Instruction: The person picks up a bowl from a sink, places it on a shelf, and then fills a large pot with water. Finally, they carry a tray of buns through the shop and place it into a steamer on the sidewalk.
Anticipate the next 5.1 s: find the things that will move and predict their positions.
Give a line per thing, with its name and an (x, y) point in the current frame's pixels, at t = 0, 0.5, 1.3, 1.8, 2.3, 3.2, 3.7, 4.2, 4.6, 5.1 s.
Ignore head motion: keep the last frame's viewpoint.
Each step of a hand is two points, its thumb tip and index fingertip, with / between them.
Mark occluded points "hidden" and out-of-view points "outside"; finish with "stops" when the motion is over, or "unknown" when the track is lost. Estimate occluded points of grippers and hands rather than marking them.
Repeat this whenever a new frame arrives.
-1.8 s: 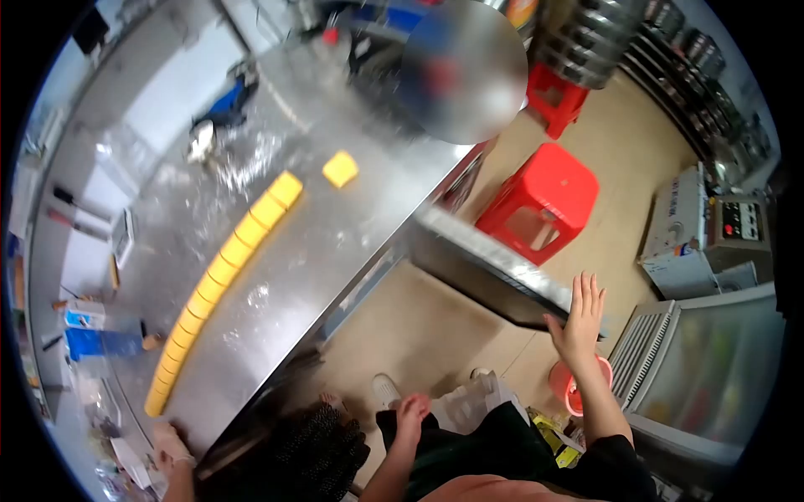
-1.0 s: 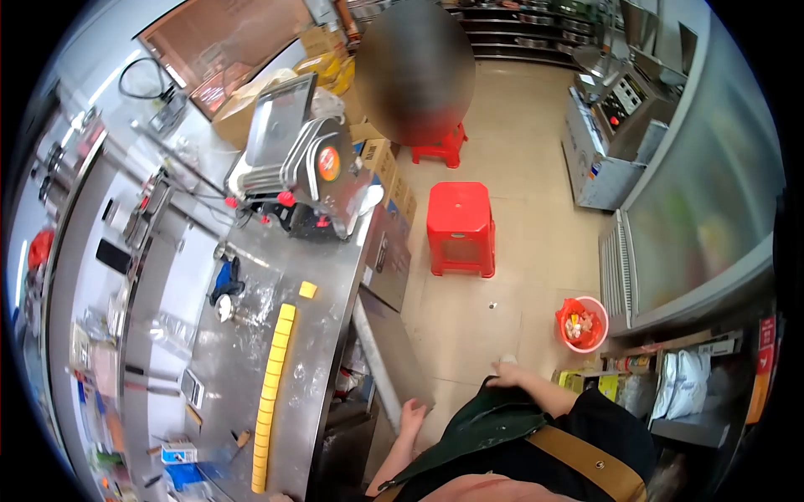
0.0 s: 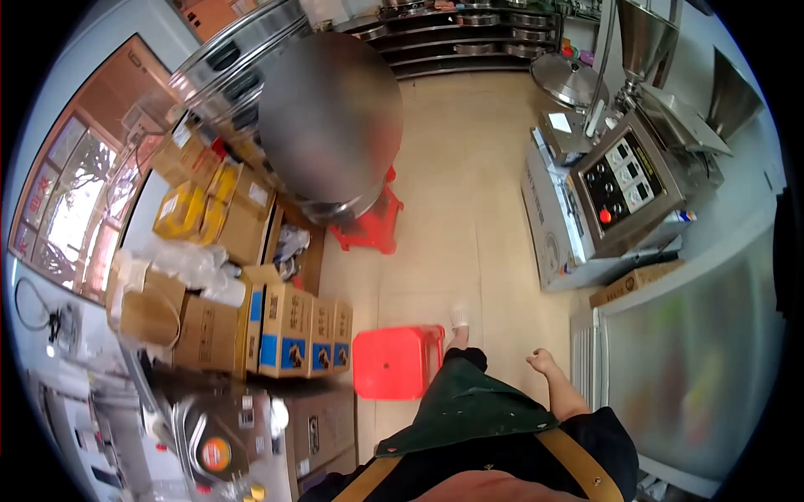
left hand: (393, 425)/(396, 426) (391, 154)/(390, 156) (392, 99)/(392, 103) (445, 33)/(444, 35) (463, 43)/(459, 44) (577, 32)/(574, 33) (632, 30)/(632, 31) (634, 28)/(632, 29) (633, 34)/(633, 34) (644, 25)/(643, 24)
right hand: (527, 358)/(535, 354) (553, 251)/(555, 257) (476, 85)/(480, 85) (494, 79)/(497, 82) (527, 43)/(531, 47) (616, 57)/(617, 60) (645, 58)/(645, 62) (675, 72)/(677, 75) stops

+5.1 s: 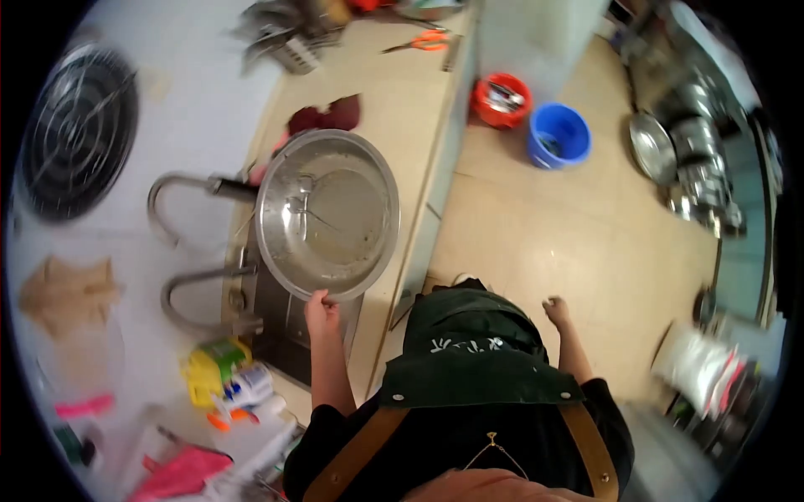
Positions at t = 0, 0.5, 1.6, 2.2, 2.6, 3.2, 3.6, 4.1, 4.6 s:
wide shallow steel basin: (328, 215) (385, 97) hidden hidden hidden hidden hidden hidden hidden
large steel pot with black handles: hidden hidden (748, 396) (748, 396) (748, 396) hidden hidden (743, 403) (712, 398)
left hand: (324, 291)/(320, 293) (380, 144)/(386, 141) (678, 209)/(675, 212) (754, 317)/(753, 317) (763, 352)/(760, 352) unknown
right hand: (544, 303)/(551, 298) (560, 373)/(564, 374) (666, 369)/(662, 371) (688, 376)/(686, 377) (695, 388)/(693, 384) (719, 333)/(719, 328) (730, 341)/(728, 338) (720, 331)/(718, 327) (711, 387)/(704, 386)

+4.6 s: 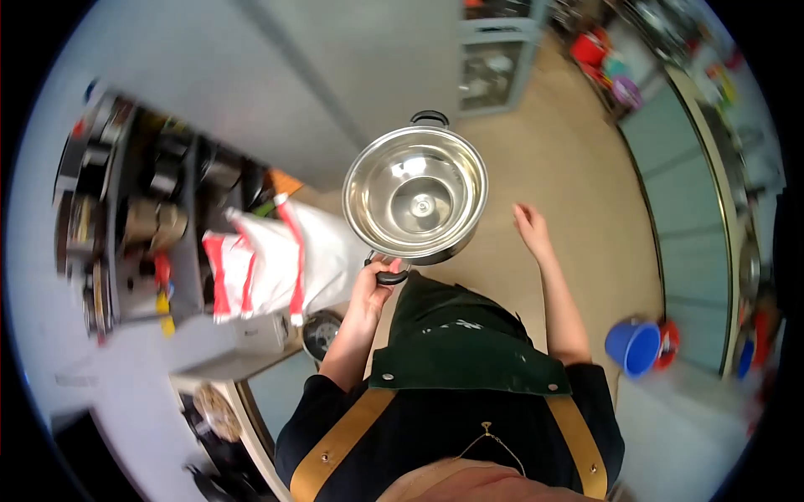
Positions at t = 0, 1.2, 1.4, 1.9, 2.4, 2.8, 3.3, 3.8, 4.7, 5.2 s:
large steel pot with black handles: (417, 203) (696, 154) (709, 144) (739, 126) (739, 132) (725, 135) (730, 130) stops
shiny steel mixing bowl: (416, 192) (742, 205) (756, 250) (740, 221) (741, 200) (740, 203) (736, 205) (727, 211) (725, 216) (717, 220)
steel faucet lever handle: hidden hidden hidden (747, 155) (747, 155) (747, 155) (747, 155) (743, 156) (755, 137) (755, 137)
left hand: (387, 269)/(388, 253) (676, 127)/(677, 132) (693, 118)/(693, 121) (731, 97)/(731, 102) (734, 108)/(733, 111) (717, 108)/(716, 113) (729, 127)/(733, 128) (749, 168)/(750, 159) (737, 126)/(737, 120) (745, 158)/(748, 154)
right hand: (517, 207)/(516, 207) (745, 259)/(746, 262) (746, 290)/(746, 294) (734, 258)/(733, 261) (735, 219)/(734, 226) (735, 216)/(733, 221) (729, 217)/(728, 221) (722, 206)/(720, 213) (712, 216)/(710, 222) (701, 206)/(698, 215)

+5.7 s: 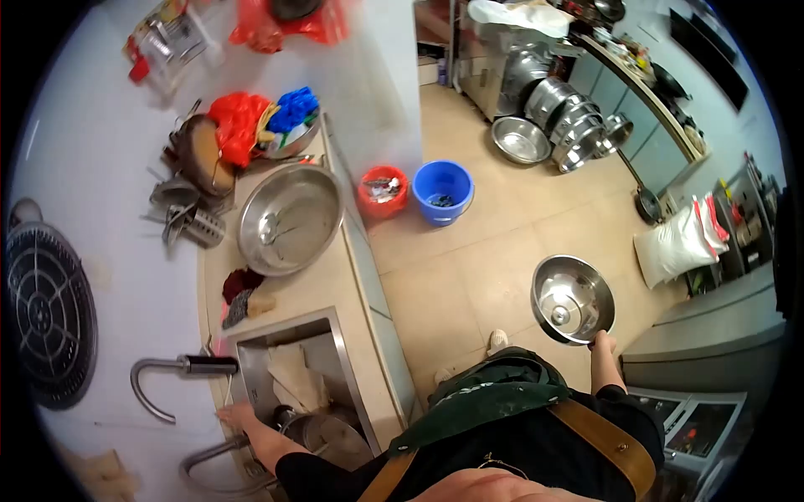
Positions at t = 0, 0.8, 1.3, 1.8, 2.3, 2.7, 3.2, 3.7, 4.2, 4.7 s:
shiny steel mixing bowl: (573, 300) (609, 309) (630, 277) (666, 210) (696, 183) (708, 197) (726, 209) stops
left hand: (236, 405)/(223, 410) (524, 236)/(519, 229) (571, 189)/(567, 189) (634, 149)/(630, 152) (686, 174)/(682, 176) (696, 183)/(695, 186) (717, 198)/(716, 201) (723, 209)/(723, 210) stops
right hand: (600, 334)/(598, 337) (612, 345)/(610, 346) (631, 303)/(628, 305) (670, 233)/(669, 234) (698, 206)/(700, 207) (713, 216)/(710, 224) (693, 218)/(689, 220) (671, 198)/(667, 198) (673, 195)/(669, 197) (685, 197)/(681, 199)

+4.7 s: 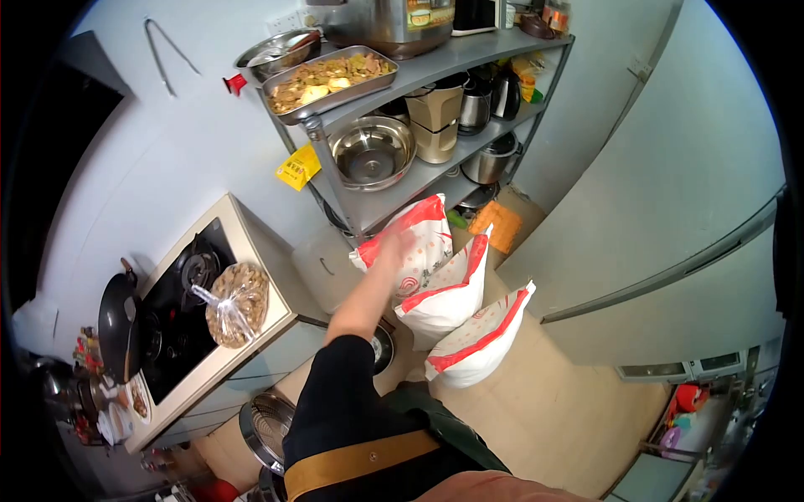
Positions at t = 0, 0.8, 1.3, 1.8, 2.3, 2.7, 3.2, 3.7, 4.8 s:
left hand: (399, 224)/(407, 229) (469, 399)/(469, 393) (577, 403)/(574, 405) (658, 386)/(653, 385) (653, 381)/(649, 384) (690, 390)/(686, 391) (698, 345)/(694, 347) (714, 306)/(711, 308) (711, 223)/(709, 225)
right hand: (495, 469)/(496, 472) outside outside (608, 492)/(606, 491) (644, 485)/(641, 487) (692, 441)/(689, 444) (704, 413)/(703, 416) (732, 333)/(731, 335) (744, 301)/(741, 301)

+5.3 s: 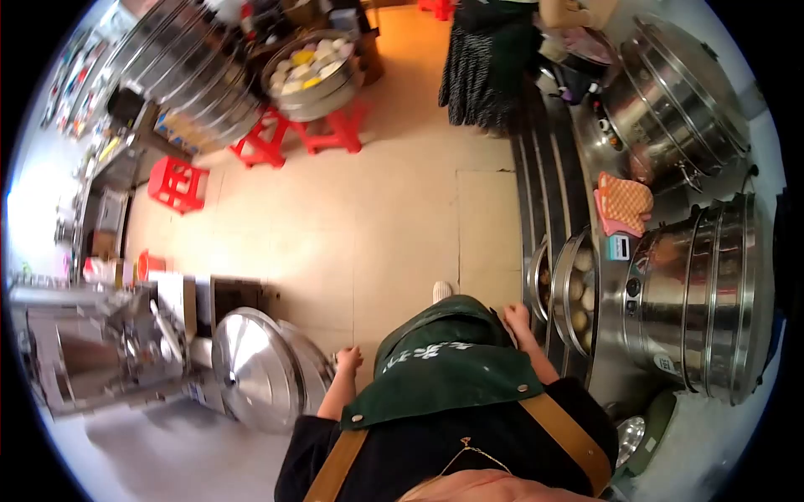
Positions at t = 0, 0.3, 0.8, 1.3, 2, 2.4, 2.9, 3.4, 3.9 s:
round steamer tray of assorted buns and brown swirl rolls: hidden (542, 78) (542, 78) (542, 78) (539, 81) (534, 100) (522, 106) (463, 108) (427, 75)
left hand: (359, 345)/(360, 348) (347, 299)/(349, 304) (315, 180)/(315, 186) (354, 133)/(353, 139) (404, 71)/(403, 76) (481, 52)/(479, 61) (483, 69)/(483, 66) (405, 83)/(407, 81) (339, 79)/(341, 74)
right hand: (506, 308)/(508, 311) (490, 191)/(491, 194) (508, 100)/(507, 107) (539, 67)/(534, 73) (543, 88)/(539, 95) (524, 116)/(523, 121) (505, 142)/(505, 147) (468, 158)/(470, 161) (479, 141)/(483, 144)

